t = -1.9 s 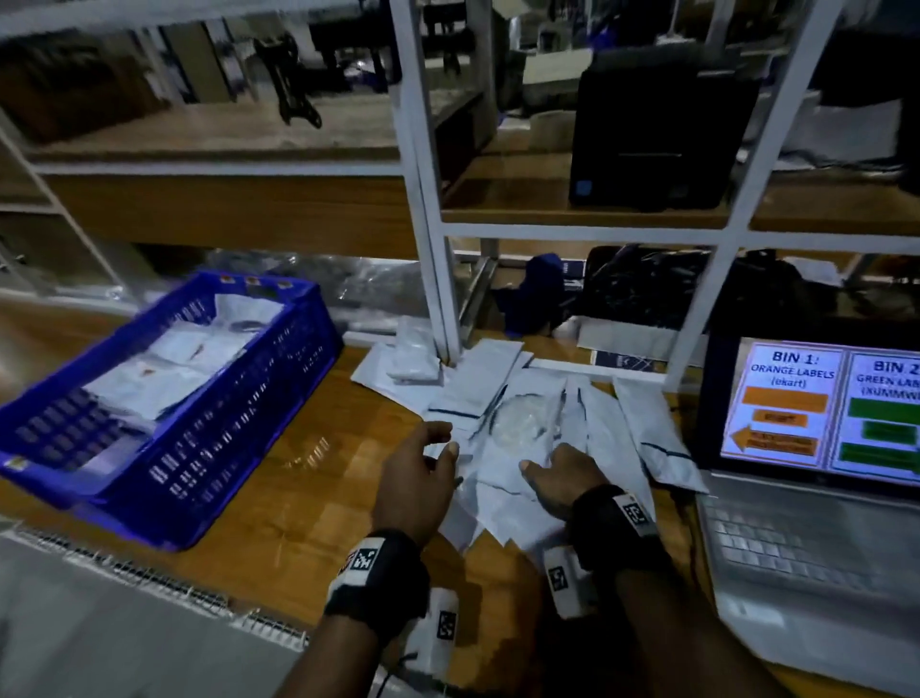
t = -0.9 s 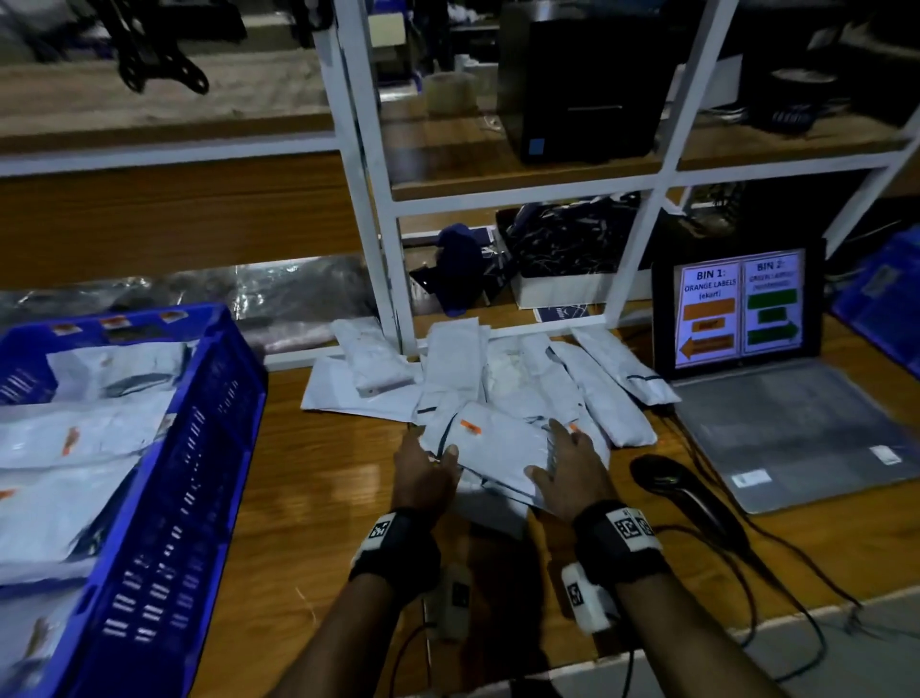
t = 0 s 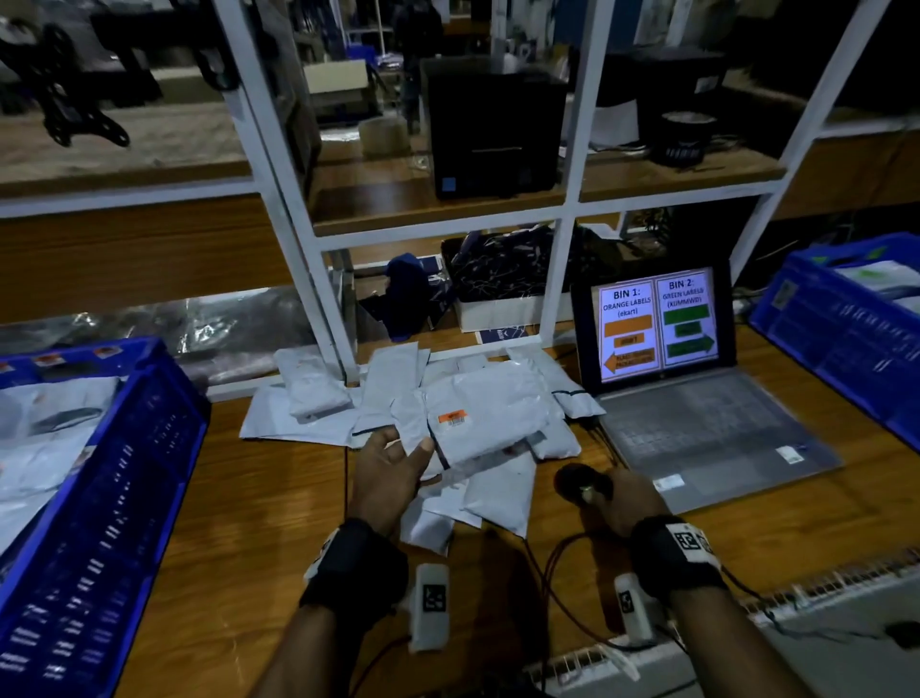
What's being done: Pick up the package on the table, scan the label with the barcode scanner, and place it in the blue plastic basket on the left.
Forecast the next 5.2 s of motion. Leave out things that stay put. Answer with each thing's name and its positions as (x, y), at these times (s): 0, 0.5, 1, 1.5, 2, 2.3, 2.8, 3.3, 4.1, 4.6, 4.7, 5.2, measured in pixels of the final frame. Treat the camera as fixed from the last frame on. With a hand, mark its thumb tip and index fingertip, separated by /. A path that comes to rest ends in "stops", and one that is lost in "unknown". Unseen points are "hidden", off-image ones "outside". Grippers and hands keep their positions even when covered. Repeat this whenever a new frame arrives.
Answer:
white package with orange label: (474, 413) (474, 403) (471, 406) (473, 408) (460, 416) (452, 444) (325, 495) outside outside outside outside outside
black handheld barcode scanner: (592, 489) (536, 457) (514, 461) (530, 460) (607, 483) (610, 490) (593, 494) stops
left hand: (429, 441)/(421, 434) (448, 450)/(437, 446) (446, 455)/(434, 446) (446, 458)/(431, 442) (424, 459)/(407, 447) (406, 481)/(388, 472) (232, 515)/(221, 500) outside outside outside outside outside
right hand: (590, 491)/(601, 493) (541, 447)/(539, 473) (517, 450)/(516, 475) (532, 447)/(530, 475) (608, 505)/(606, 498) (606, 492)/(611, 484) (330, 574)/(331, 457) outside outside outside outside outside

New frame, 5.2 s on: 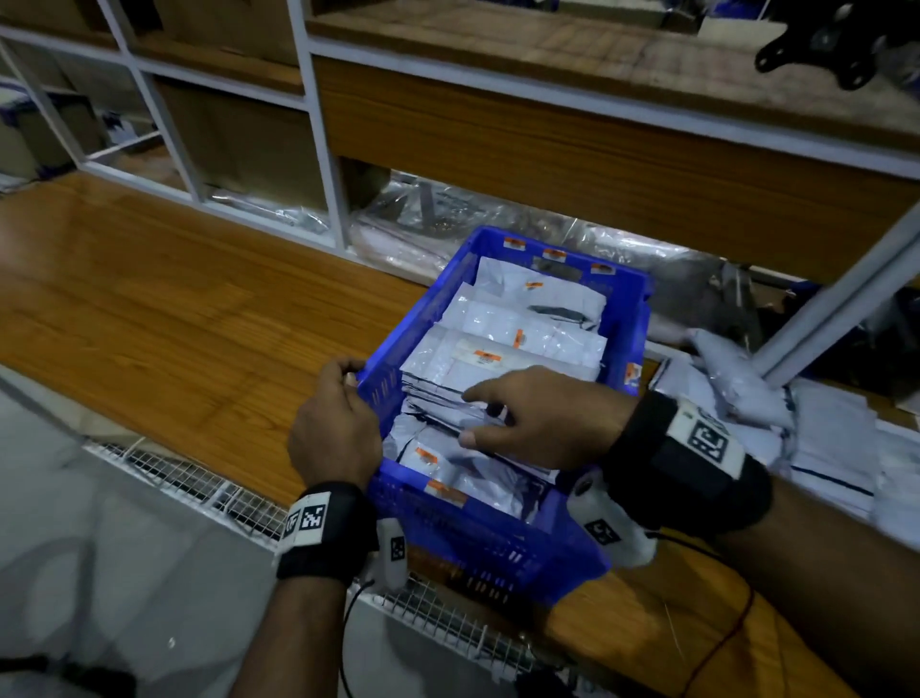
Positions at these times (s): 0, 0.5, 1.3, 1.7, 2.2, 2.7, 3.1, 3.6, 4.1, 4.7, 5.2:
wrinkled white package with orange label: (832, 442) (832, 442) (831, 440) (912, 450) outside outside outside outside outside outside outside
left hand: (349, 377)/(360, 367) (696, 392)/(688, 372) (754, 522)/(704, 498) (791, 510)/(741, 482) outside/(900, 406) outside outside outside outside outside outside
right hand: (460, 431)/(464, 388) (773, 438)/(754, 414) (856, 502)/(862, 492) outside outside outside outside outside outside outside outside

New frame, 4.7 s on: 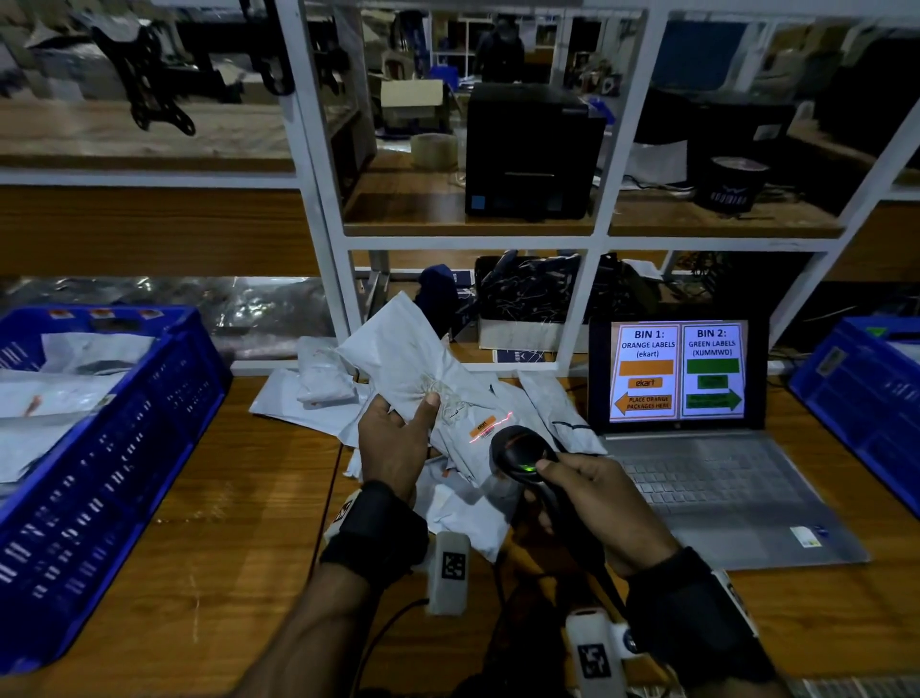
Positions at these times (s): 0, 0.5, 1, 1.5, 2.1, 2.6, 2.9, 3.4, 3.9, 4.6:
wrinkled white package with orange label: (431, 391) (432, 391) (407, 406) (301, 443) (39, 432) (48, 369) (26, 387) (13, 395) (29, 398) (29, 398)
black handheld barcode scanner: (539, 476) (543, 473) (585, 534) hidden hidden hidden hidden hidden hidden hidden
left hand: (433, 397)/(422, 387) (433, 398)/(424, 390) (411, 415)/(404, 412) (287, 444)/(279, 435) (14, 436)/(24, 429) outside outside outside outside outside
right hand: (537, 462)/(527, 483) (544, 461)/(532, 479) (584, 551)/(580, 545) (401, 502)/(416, 424) (64, 502)/(65, 419) (70, 401)/(96, 360) (56, 405)/(57, 364) (41, 407)/(35, 391) (80, 388)/(96, 390) (99, 398)/(108, 375)

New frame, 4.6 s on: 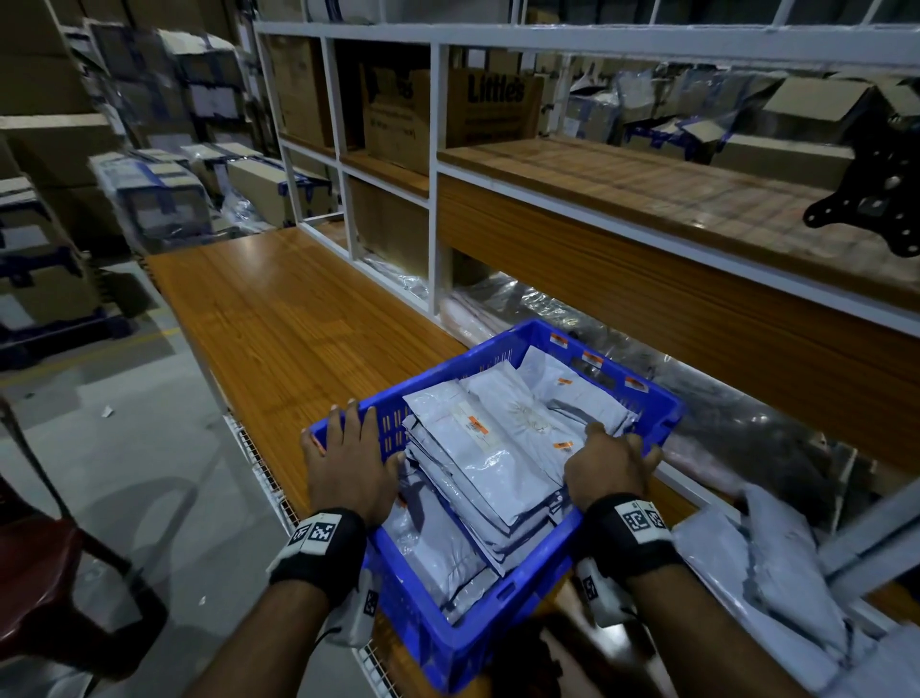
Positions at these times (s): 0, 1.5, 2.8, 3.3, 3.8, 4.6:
left hand: (399, 447)/(369, 404) (456, 476)/(424, 439) outside/(829, 671) outside outside outside
right hand: (583, 461)/(592, 437) (684, 671)/(712, 648) outside outside outside outside

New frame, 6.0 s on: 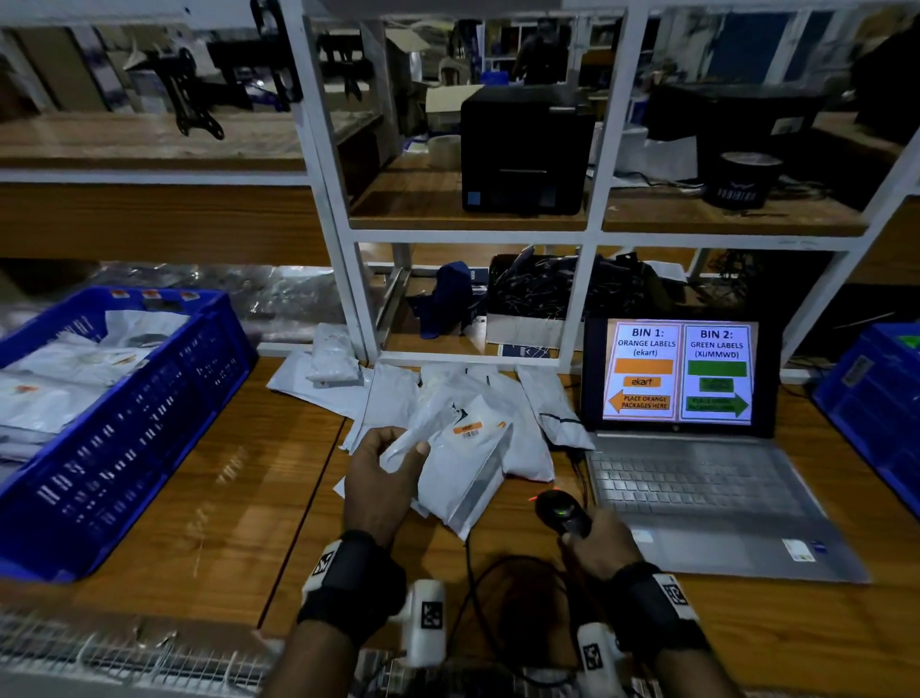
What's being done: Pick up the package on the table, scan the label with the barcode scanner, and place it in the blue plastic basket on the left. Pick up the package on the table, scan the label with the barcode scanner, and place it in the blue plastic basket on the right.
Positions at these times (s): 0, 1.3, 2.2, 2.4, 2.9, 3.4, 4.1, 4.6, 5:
white package with orange label and black mark: (453, 446) outside outside outside outside stops
white package with green label: (333, 355) (333, 355) (333, 355) (333, 355) (333, 355) (333, 355) (331, 350) (319, 354) (314, 361)
left hand: (427, 442)/(409, 441) outside outside outside outside (24, 362)/(33, 351) (171, 403)/(125, 372) stops
right hand: (563, 540)/(568, 532) outside outside outside outside (108, 380)/(137, 370) (305, 391)/(318, 349) (305, 408)/(317, 386) (293, 392)/(298, 371)

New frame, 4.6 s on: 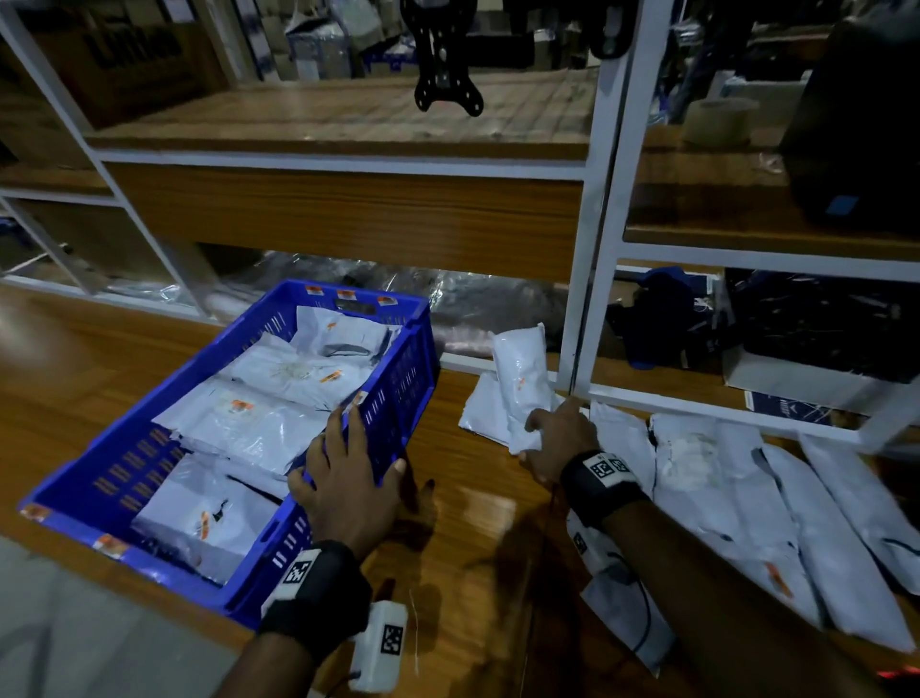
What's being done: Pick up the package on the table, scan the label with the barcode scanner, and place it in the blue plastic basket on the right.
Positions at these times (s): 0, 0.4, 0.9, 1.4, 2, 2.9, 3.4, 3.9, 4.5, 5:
white package with green label: (523, 383) (529, 399) (529, 445) (540, 536) (739, 613) (822, 616) (821, 626) (814, 624) (815, 624) (804, 620)
left hand: (397, 457)/(348, 408) (397, 457)/(348, 408) (414, 482)/(396, 450) (439, 534)/(441, 509) (726, 589)/(702, 558) (844, 599)/(810, 577) (868, 618)/(809, 583) (849, 610)/(801, 579) (852, 615)/(800, 582) (823, 599)/(794, 582)
right hand: (520, 460)/(531, 430) (518, 446)/(527, 420) (617, 449)/(590, 461) (642, 610)/(630, 603) outside outside outside outside outside outside

